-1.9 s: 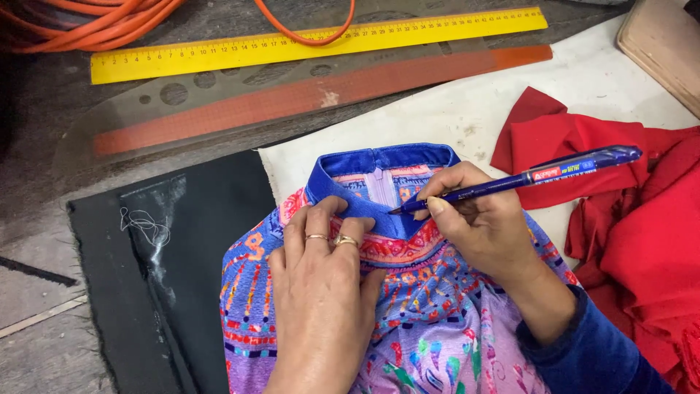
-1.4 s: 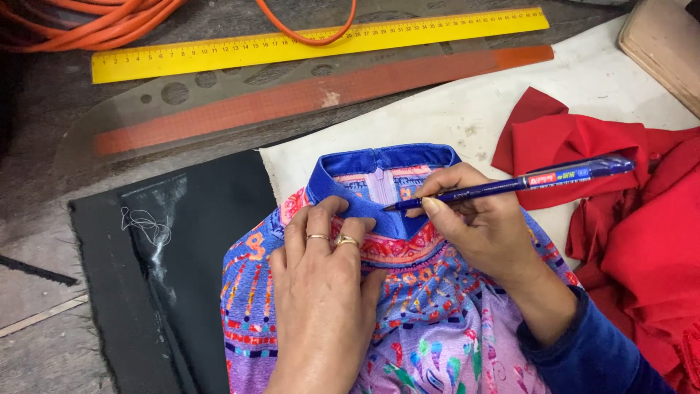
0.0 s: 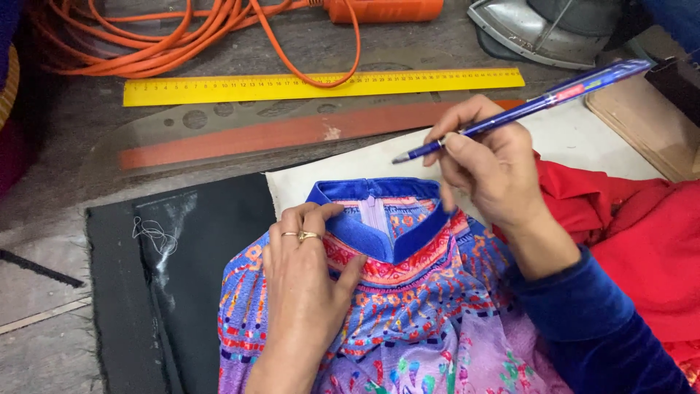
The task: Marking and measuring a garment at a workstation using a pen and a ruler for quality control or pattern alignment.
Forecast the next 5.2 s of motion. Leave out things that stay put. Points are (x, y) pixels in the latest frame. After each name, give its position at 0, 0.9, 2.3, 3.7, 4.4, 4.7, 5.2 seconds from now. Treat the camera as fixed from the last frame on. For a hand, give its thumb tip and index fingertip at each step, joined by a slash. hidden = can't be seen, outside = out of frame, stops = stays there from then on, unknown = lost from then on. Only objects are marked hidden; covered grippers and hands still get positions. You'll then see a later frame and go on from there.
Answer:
blue ballpoint pen: (522, 111) (490, 118) (454, 145) (449, 147) (447, 150) (450, 149) (450, 145)
left hand: (360, 258)/(340, 207) (381, 270)/(397, 242) (360, 251)/(349, 212) (362, 255)/(351, 224) stops
right hand: (447, 137)/(441, 134) (439, 149)/(432, 149) (400, 193)/(404, 199) (396, 197)/(399, 202) (390, 196)/(391, 199) (393, 195)/(393, 195) (396, 196)/(398, 199)

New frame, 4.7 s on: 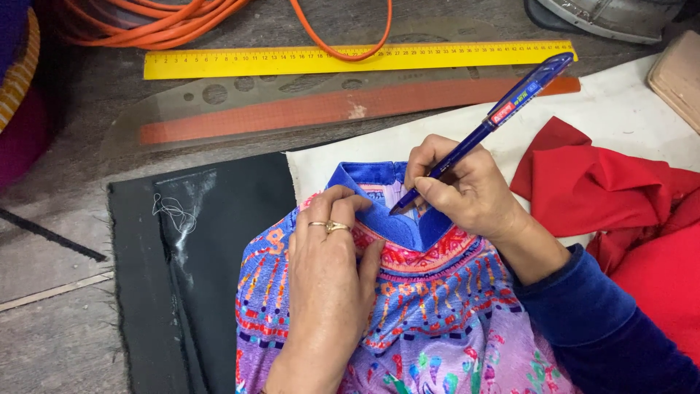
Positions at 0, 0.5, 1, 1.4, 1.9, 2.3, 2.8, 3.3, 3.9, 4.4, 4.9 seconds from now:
blue ballpoint pen: (481, 131) (482, 127) (482, 127) (481, 125) (481, 130) (477, 136) (591, 76) (547, 96) (533, 100) (497, 132) (483, 129)
right hand: (415, 181)/(415, 182) (418, 183)/(420, 185) (419, 182)/(419, 189) (422, 182)/(428, 186) (416, 182)/(415, 186) (407, 182)/(408, 179) (519, 106)/(503, 110) (477, 132)/(463, 133) (466, 139)/(454, 141) (425, 175)/(416, 171) (422, 180)/(417, 181)

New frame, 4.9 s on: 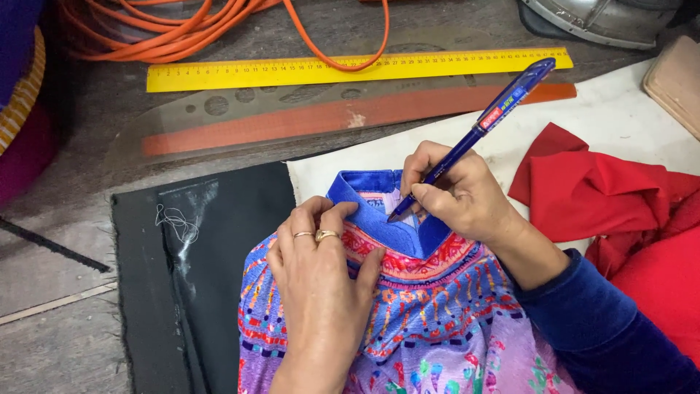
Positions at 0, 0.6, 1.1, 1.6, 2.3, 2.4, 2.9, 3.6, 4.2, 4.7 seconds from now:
blue ballpoint pen: (472, 137) (467, 136) (464, 143) (466, 141) (469, 136) (469, 135) (466, 140) (565, 109) (551, 86) (534, 90)
right hand: (413, 188)/(409, 189) (409, 186)/(406, 188) (400, 186)/(398, 184) (405, 190)/(402, 189) (413, 189)/(409, 192) (413, 188)/(411, 191) (404, 189)/(403, 191) (485, 108)/(481, 109) (478, 124)/(471, 126) (462, 128)/(457, 129)

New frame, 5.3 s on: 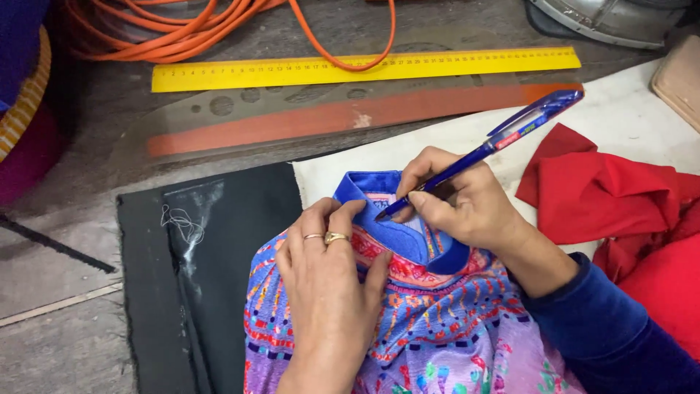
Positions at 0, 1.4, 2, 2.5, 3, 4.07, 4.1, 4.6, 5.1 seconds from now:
blue ballpoint pen: (480, 153) (477, 147) (481, 147) (567, 128) (530, 184) (576, 172) (573, 173) (571, 168) (576, 166)
patterned purple garment with blue collar: (400, 310) (400, 310) (402, 310) (406, 310) (407, 306) (428, 309) (430, 309) (439, 312) (448, 297)
left hand: (385, 253)/(361, 205) (386, 255)/(360, 206) (388, 255)/(361, 207) (389, 257)/(361, 209) (375, 250)/(359, 205) (371, 241)/(343, 193) (372, 241)/(340, 192) (377, 241)/(359, 191) (380, 181)/(375, 159)
right hand: (408, 195)/(405, 190) (407, 188)/(405, 184) (409, 188)/(406, 184) (476, 137)/(464, 129) (473, 220)/(458, 190) (507, 202)/(497, 166) (507, 207)/(498, 169) (496, 189)/(509, 162) (497, 177)/(480, 159)

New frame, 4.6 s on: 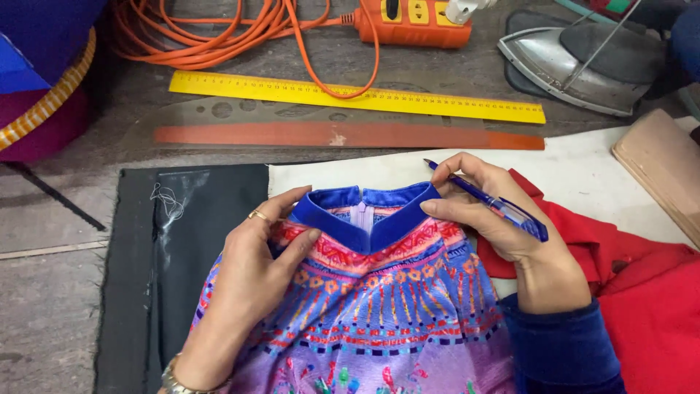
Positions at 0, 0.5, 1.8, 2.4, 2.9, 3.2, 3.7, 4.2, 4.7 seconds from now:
patterned purple garment with blue collar: (355, 304) (366, 292) (363, 277) stops
left hand: (315, 234)/(307, 190) (322, 183)/(326, 166) (314, 193)/(321, 157) (313, 193)/(316, 165) stops
right hand: (425, 207)/(439, 185) (426, 197)/(418, 180) (426, 181)/(415, 169) (435, 182)/(427, 177) (435, 188)/(428, 184) stops

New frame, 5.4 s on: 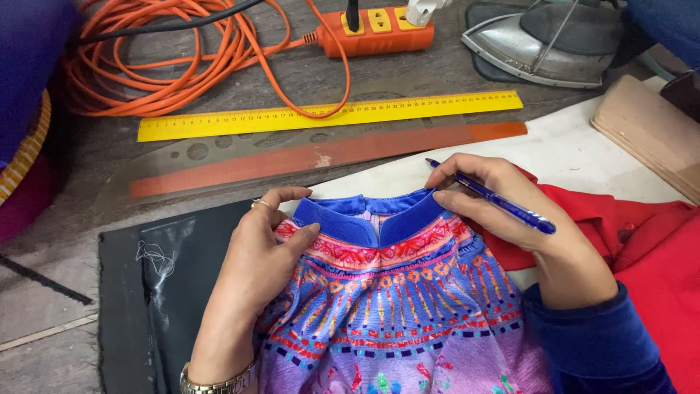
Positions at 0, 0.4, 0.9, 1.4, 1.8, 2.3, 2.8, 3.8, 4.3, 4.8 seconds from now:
blue ballpoint pen: (491, 196) (495, 195) (500, 193) (513, 162) (484, 158) (471, 179) (483, 299) (459, 296) (455, 288) (457, 290)
patterned purple garment with blue collar: (387, 303) (389, 304) (389, 304) (389, 305) (387, 305) (379, 309) (371, 335) (373, 321) stops
left hand: (315, 227)/(311, 196) (315, 228)/(312, 197) (317, 228)/(313, 196) (317, 229)/(313, 197) (315, 229)/(311, 197) (314, 231)/(310, 197) (305, 225)/(302, 198) (300, 225)/(305, 199) (303, 226)/(305, 201) (304, 229)/(306, 203)
right hand: (439, 196)/(431, 191) (440, 196)/(432, 188) (439, 189)/(435, 182) (451, 161)/(409, 173) (436, 151)/(401, 165) (408, 171)/(400, 165) (391, 219)/(396, 213) (394, 258)/(387, 256) (391, 254)/(383, 253) (390, 252)/(382, 251)

